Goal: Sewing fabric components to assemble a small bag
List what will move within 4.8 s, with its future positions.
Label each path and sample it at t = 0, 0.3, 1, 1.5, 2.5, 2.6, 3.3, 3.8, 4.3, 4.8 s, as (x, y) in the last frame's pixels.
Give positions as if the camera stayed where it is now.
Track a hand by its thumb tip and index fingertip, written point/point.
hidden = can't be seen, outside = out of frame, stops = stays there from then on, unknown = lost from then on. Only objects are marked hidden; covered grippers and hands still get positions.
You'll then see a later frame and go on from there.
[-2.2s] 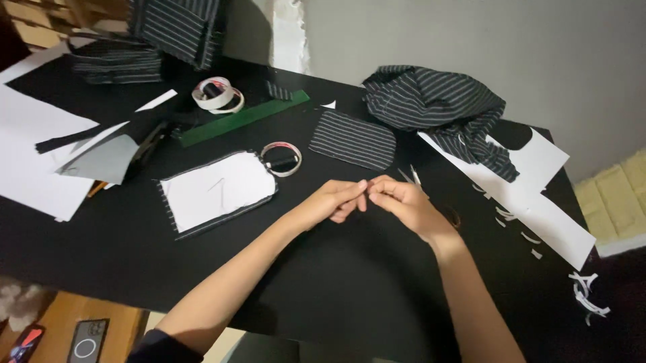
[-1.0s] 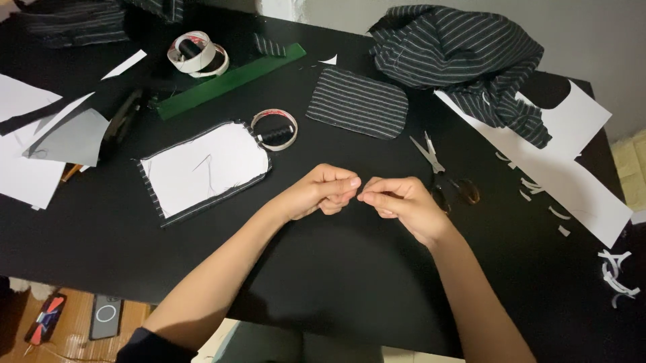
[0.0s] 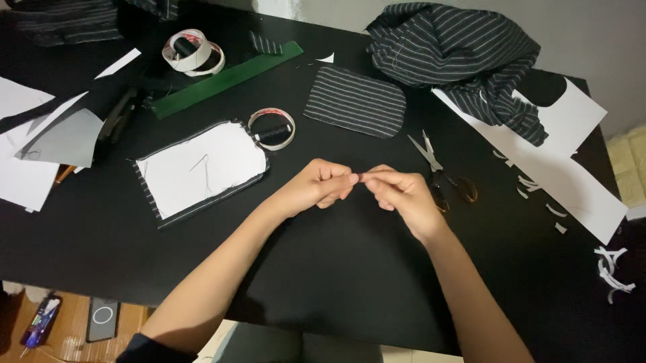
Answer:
left hand: (356, 177)/(344, 199) (356, 173)/(347, 195) (362, 184)/(360, 200) (362, 188)/(364, 202) (357, 179)/(353, 187) (355, 180)/(355, 185) (348, 166)/(351, 167) (345, 165)/(344, 174) (342, 163)/(339, 173) (341, 162)/(339, 172)
right hand: (368, 183)/(358, 181) (360, 198)/(352, 197) (375, 171)/(364, 180) (374, 177)/(366, 170) (364, 184)/(370, 197) (365, 185)/(373, 200) (362, 194)/(370, 185) (362, 198)/(368, 187) (360, 199)/(364, 188) (370, 189)/(371, 174)

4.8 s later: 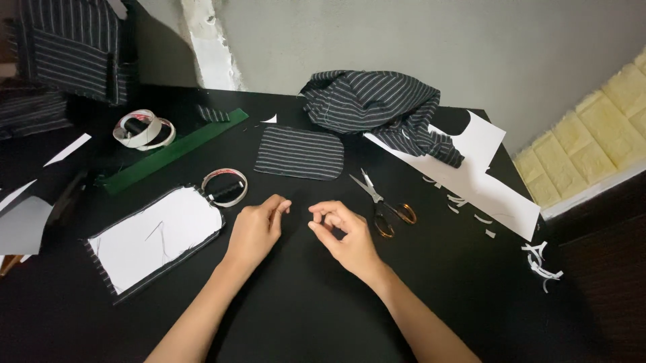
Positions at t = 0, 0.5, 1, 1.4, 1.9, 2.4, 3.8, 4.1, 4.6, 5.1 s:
striped fabric panel with white backing: (155, 241) (155, 241) (155, 241) (155, 241) (155, 241) (155, 241) (195, 251) (248, 271) (292, 209) (282, 247)
left hand: (286, 206)/(287, 214) (213, 205)/(215, 225) (241, 233)/(245, 249) (247, 247)/(249, 265) (259, 282)/(260, 287) (310, 282)/(320, 267) (178, 226)/(179, 211) (245, 248)/(250, 229) (236, 191)/(236, 184) (294, 190)/(297, 188)
right hand: (314, 226)/(311, 212) (470, 167)/(471, 161) (474, 166)/(478, 160) (528, 190)/(537, 181) (540, 194)/(542, 192) (319, 232)/(315, 255) (314, 223)/(304, 218) (315, 231)/(309, 233) (347, 198)/(350, 205) (328, 223)/(335, 227)

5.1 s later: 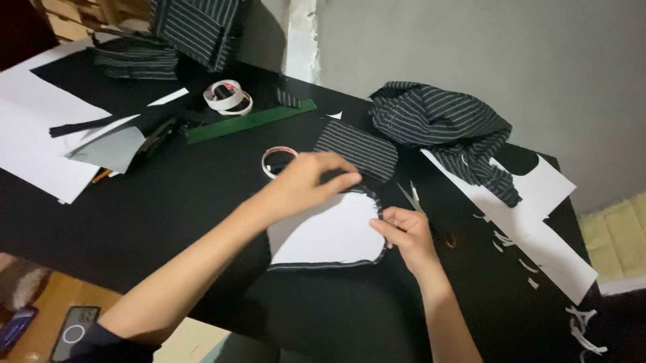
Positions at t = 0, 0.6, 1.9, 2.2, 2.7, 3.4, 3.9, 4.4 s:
striped fabric panel with white backing: (326, 228) (328, 237) (386, 127) (371, 146) (367, 121) (408, 123) (403, 115) (370, 118)
left hand: (356, 175)/(358, 175) (354, 193)/(353, 190) (389, 114)/(396, 109) (390, 116)/(392, 113) (400, 115)/(397, 113) (407, 116)/(406, 115) (399, 110)/(400, 111) (382, 107)/(384, 109)
right hand: (373, 220)/(378, 226) (372, 216)/(370, 215) (412, 131)/(417, 132) (407, 138)/(410, 132) (408, 143)/(415, 132) (418, 137)/(418, 136) (412, 139)/(405, 154) (436, 116)/(439, 107)

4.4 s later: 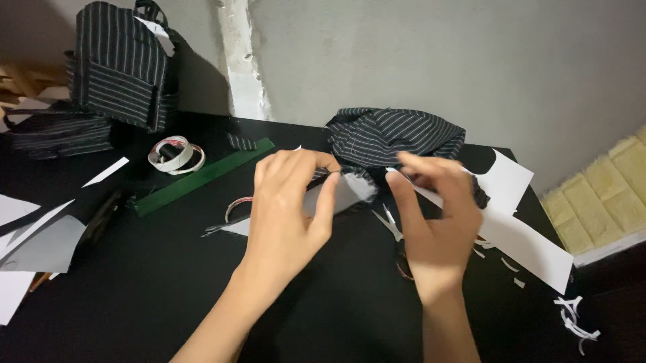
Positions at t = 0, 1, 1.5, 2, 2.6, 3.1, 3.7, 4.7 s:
striped fabric panel with white backing: (323, 198) (328, 220) (330, 240) (353, 255) (352, 259) (353, 263) (345, 293) (358, 271)
left hand: (334, 177)/(337, 178) (332, 187)/(336, 191) (339, 198)/(346, 201) (361, 210)/(365, 211) (353, 206)/(356, 209) (358, 211)/(362, 210) (353, 224)/(359, 224) (366, 214)/(363, 214)
right hand: (392, 173)/(393, 162) (506, 176)/(500, 183) unknown

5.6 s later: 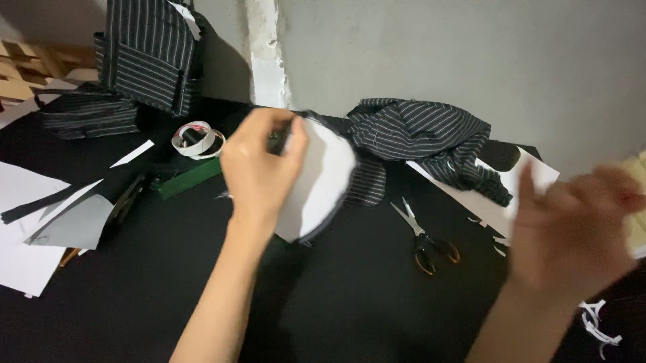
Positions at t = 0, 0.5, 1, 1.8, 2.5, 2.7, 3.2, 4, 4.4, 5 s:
striped fabric panel with white backing: (313, 179) (245, 132) (317, 148) (379, 237) (378, 221) (379, 222) (426, 184) (391, 198) (397, 206) (393, 237)
sewing needle with black thread: hidden hidden hidden (401, 190) (397, 185) (400, 186) (409, 191) (396, 166) (398, 159) (405, 192)
left hand: (293, 120)/(294, 124) (222, 102)/(223, 103) (291, 115)/(292, 114) (396, 187)/(395, 180) (390, 184)/(384, 179) (396, 181)/(392, 185) (406, 196)/(409, 197) (399, 178)/(401, 183) (393, 177)/(392, 170) (404, 201)/(402, 201)

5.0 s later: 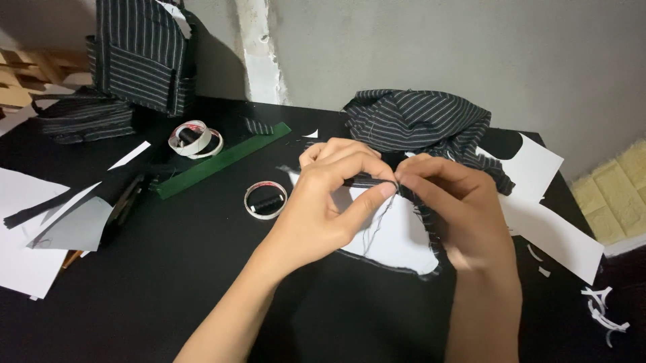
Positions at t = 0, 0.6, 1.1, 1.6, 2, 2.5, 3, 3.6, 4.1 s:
striped fabric panel with white backing: (384, 228) (334, 207) (305, 208) (287, 210) (337, 223) (357, 231) (354, 239) (367, 260) (370, 254)
sewing needle with black thread: (398, 182) hidden hidden hidden hidden (377, 176) (372, 175) (376, 182) (379, 176)
left hand: (394, 190)/(392, 190) (329, 158)/(331, 160) (302, 150)/(303, 159) (291, 165)/(298, 171) (341, 173)/(344, 174) (364, 185)/(364, 188) (362, 180)/(361, 183) (370, 187)/(373, 190) (373, 185)/(375, 186)
right hand: (407, 180)/(402, 185) (627, 176)/(612, 170) unknown

